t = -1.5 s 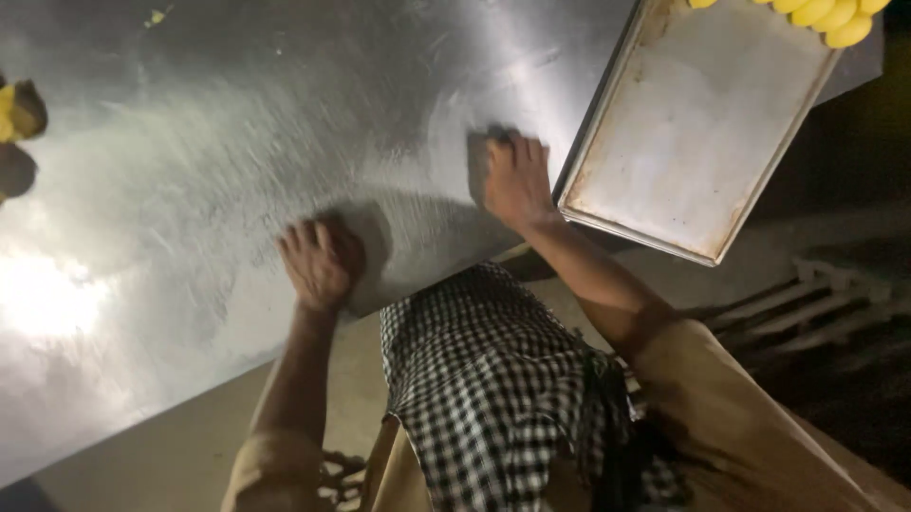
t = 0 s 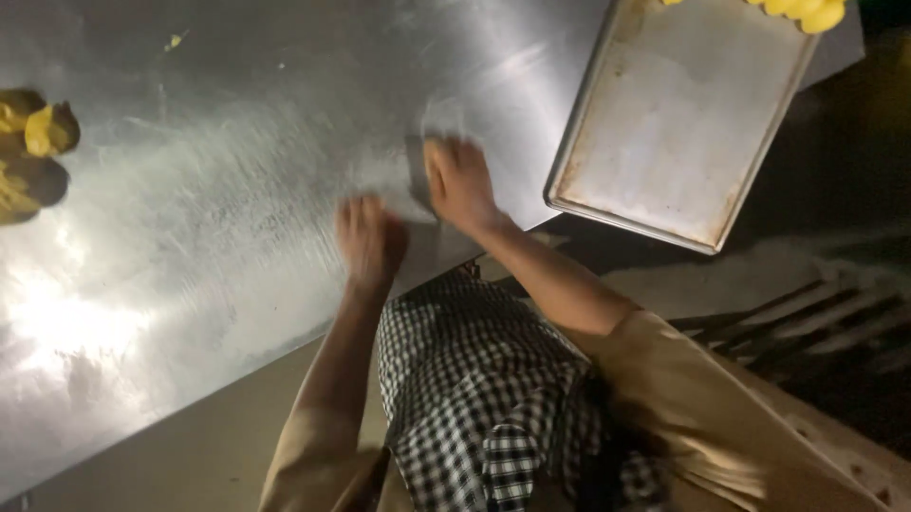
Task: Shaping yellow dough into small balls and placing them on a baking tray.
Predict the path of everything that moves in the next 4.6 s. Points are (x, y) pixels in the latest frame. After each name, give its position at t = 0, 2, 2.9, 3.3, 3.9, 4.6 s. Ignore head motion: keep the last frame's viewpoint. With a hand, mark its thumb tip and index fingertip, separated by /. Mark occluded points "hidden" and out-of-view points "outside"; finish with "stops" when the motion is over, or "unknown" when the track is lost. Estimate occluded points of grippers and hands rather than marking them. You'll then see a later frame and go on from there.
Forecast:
yellow dough ball: hidden (675, 42) outside stops
yellow dough ball: (430, 148) (664, 145) outside (740, 8) stops
left hand: (383, 211)/(377, 200) (659, 60)/(685, 6) (580, 61)/(585, 17) (306, 234)/(276, 229) (152, 158)/(57, 97) (397, 226)/(387, 194)
right hand: (440, 162)/(434, 148) (656, 164)/(675, 123) (724, 11)/outside (671, 62)/(699, 28) (463, 241)/(457, 223) (446, 194)/(451, 178)

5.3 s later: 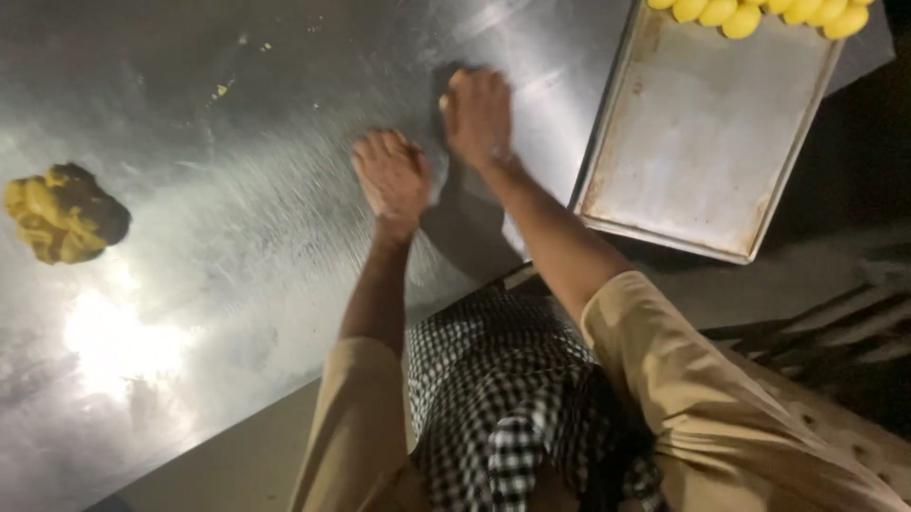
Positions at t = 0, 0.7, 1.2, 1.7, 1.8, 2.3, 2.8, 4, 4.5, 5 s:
yellow dough ball: (457, 81) (474, 151) (486, 197) (445, 85) (435, 133) (484, 135) (451, 213) (492, 112) (441, 133) (495, 62)
left hand: (414, 147)/(395, 140) (348, 159)/(338, 152) (373, 269)/(359, 258) (374, 155)/(359, 148) (391, 178)/(378, 168) (358, 205)/(343, 195) (395, 254)/(383, 235) (342, 187)/(336, 183) (394, 191)/(384, 175) (364, 151)/(359, 147)
right hand: (450, 102)/(458, 82) (465, 105)/(468, 98) (483, 202)/(474, 187) (443, 108)/(443, 97) (441, 151)/(439, 140) (490, 144)/(486, 134) (461, 214)/(450, 195) (494, 136)/(493, 113) (443, 143)/(446, 134) (483, 80)/(490, 65)

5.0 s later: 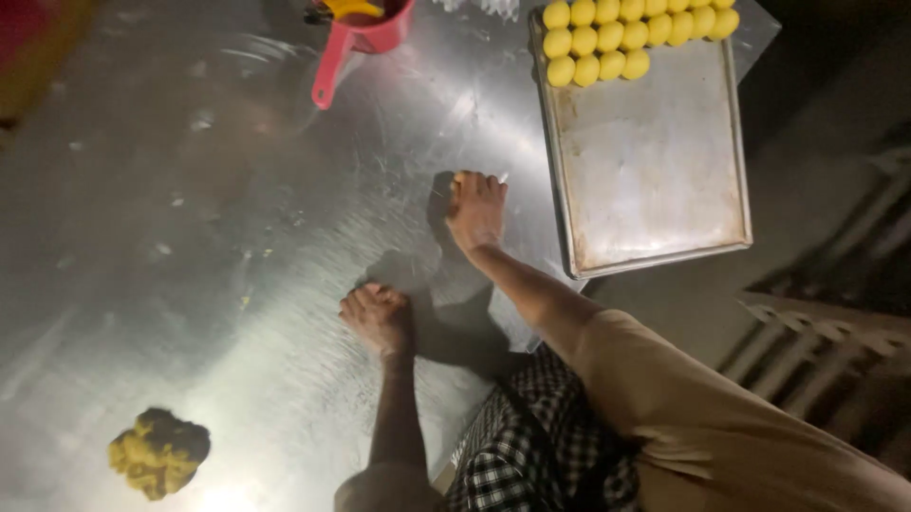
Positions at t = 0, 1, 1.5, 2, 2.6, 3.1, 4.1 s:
yellow dough ball: (458, 182) (809, 164) (719, 60) (692, 53) stops
small clump of yellow dough pieces: (154, 454) (154, 454) (154, 454) (154, 454) (154, 454) (166, 444) (348, 234)
left hand: (384, 294)/(379, 293) (664, 75)/(675, 36) (648, 101)/(642, 55) (427, 412)/(407, 426) (245, 443)/(198, 463) (208, 426)/(154, 433) (297, 270)/(243, 239)
right hand: (455, 198)/(455, 185) (786, 184)/(789, 164) (699, 83)/(721, 51) (706, 57)/(694, 41) (505, 340)/(506, 332) (504, 334)/(505, 326) (501, 331)/(499, 326)

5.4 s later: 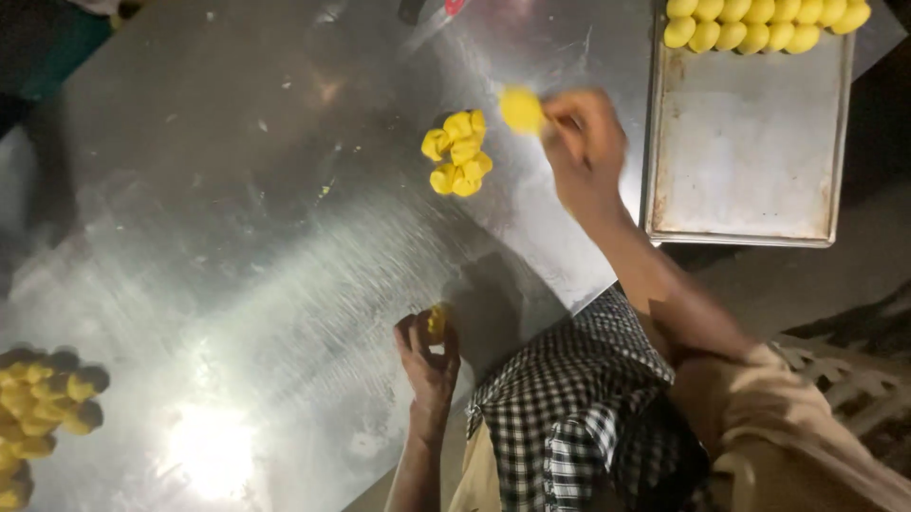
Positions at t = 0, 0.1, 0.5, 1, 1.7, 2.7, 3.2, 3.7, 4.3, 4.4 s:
yellow dough ball: (521, 110) (550, 178) (551, 195) (533, 174) (506, 143) (517, 185) (559, 192) (552, 167) (543, 139) (532, 152)
left hand: (447, 326)/(428, 310) (456, 331)/(440, 315) (448, 276)/(433, 268) (501, 269)/(486, 263) (452, 219)/(436, 213) (465, 233)/(457, 234) (441, 282)/(427, 274) (494, 277)/(480, 268) (448, 222)/(440, 221) (461, 220)/(451, 218)
right hand: (543, 124)/(551, 114) (557, 179)/(568, 170) (540, 197)/(549, 179) (521, 250)/(516, 236) (509, 151)/(511, 138) (516, 178)/(520, 167) (561, 196)/(556, 184) (531, 245)/(528, 233) (543, 154)/(544, 144) (533, 162)/(534, 149)

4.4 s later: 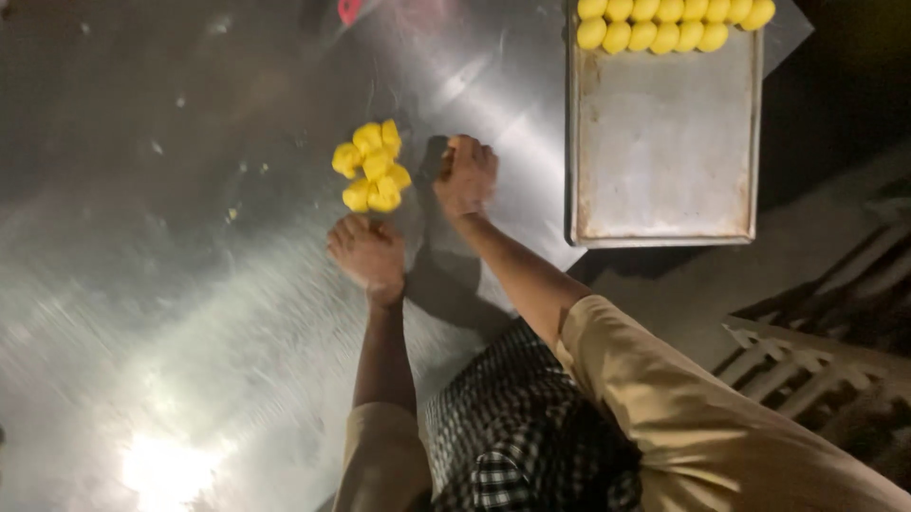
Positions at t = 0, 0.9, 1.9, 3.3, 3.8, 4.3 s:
yellow dough ball: (448, 152) hidden (492, 226) (751, 29) stops
yellow dough ball: hidden hidden hidden hidden (364, 183) (380, 195)
left hand: (379, 228)/(367, 227) (398, 224)/(385, 220) (421, 272)/(407, 270) (697, 74)/(703, 24) (407, 201)/(365, 183) (400, 207)/(378, 202)
right hand: (451, 163)/(449, 150) (465, 162)/(466, 146) (501, 230)/(491, 202) (737, 51)/(773, 12) (814, 124)/(826, 110) (633, 264)/(629, 265)

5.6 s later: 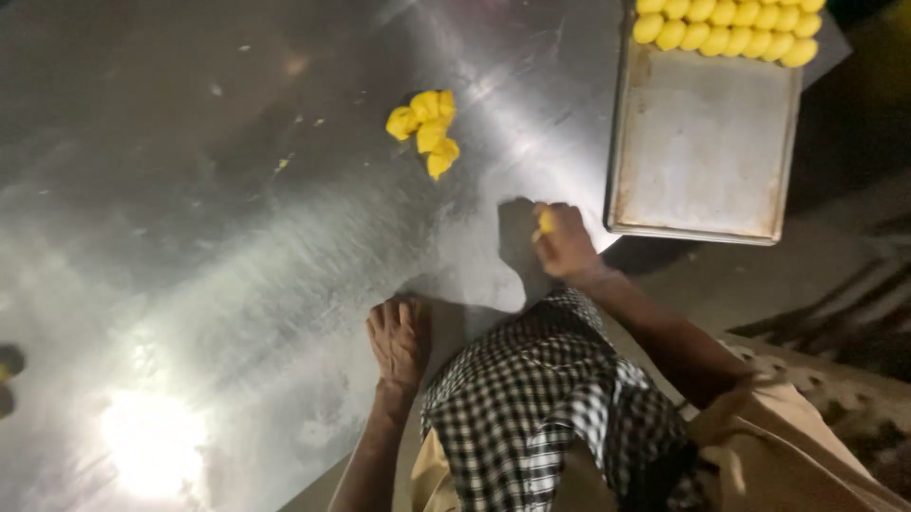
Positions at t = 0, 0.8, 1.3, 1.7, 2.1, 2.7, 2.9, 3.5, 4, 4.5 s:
yellow dough ball: (547, 222) (493, 170) (529, 162) (492, 120) (537, 212) (521, 174) (515, 161) (498, 121) (527, 187) hidden
left hand: (422, 319)/(408, 305) (457, 228)/(446, 225) (408, 279)/(394, 266) (440, 200)/(426, 198) (421, 302)/(406, 294) (454, 233)/(441, 224) (436, 321)/(422, 315) (428, 204)/(408, 198) (407, 293)/(392, 280) (421, 220)/(405, 212)
right hand: (547, 231)/(549, 201) (494, 186)/(495, 171) (533, 176)/(529, 161) (487, 139)/(490, 128) (541, 219)/(537, 207) (489, 177)/(490, 169) (538, 243)/(534, 230) (491, 139)/(495, 127) (529, 189)/(526, 179) unknown

